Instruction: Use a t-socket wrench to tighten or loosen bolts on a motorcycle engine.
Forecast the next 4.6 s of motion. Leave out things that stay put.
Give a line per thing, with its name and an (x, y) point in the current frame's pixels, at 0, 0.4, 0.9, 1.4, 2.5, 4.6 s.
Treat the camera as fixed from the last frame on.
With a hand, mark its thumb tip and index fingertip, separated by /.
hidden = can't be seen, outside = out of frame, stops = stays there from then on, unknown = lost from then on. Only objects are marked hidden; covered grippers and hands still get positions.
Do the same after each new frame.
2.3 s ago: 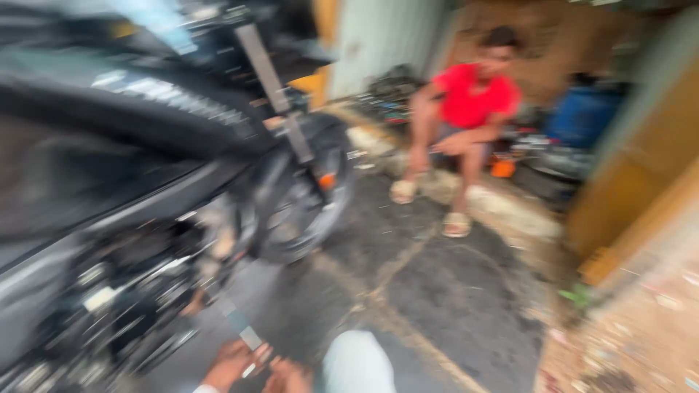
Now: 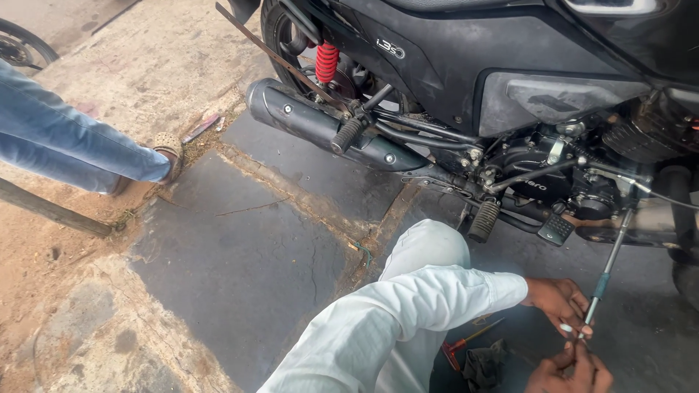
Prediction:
steel T-socket wrench with blue grip: (601, 285) (605, 286) (608, 285) (605, 286) (606, 285) (616, 287)
left hand: (590, 331)/(590, 329) (590, 334)/(594, 327) (593, 334)/(599, 326) (592, 332)/(596, 319) (589, 329)/(597, 316) (605, 332)/(610, 325)
right hand: (569, 351)/(574, 346) (570, 353)/(581, 358) (577, 347)/(593, 346) (570, 347)/(588, 357) (575, 343)/(595, 350) unknown

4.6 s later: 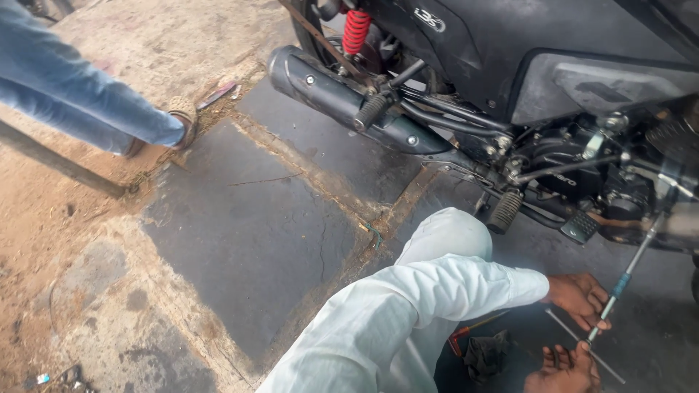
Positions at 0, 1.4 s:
steel T-socket wrench with blue grip: (620, 285) (630, 268)
left hand: (604, 328)/(609, 321) (640, 241)/(656, 236)

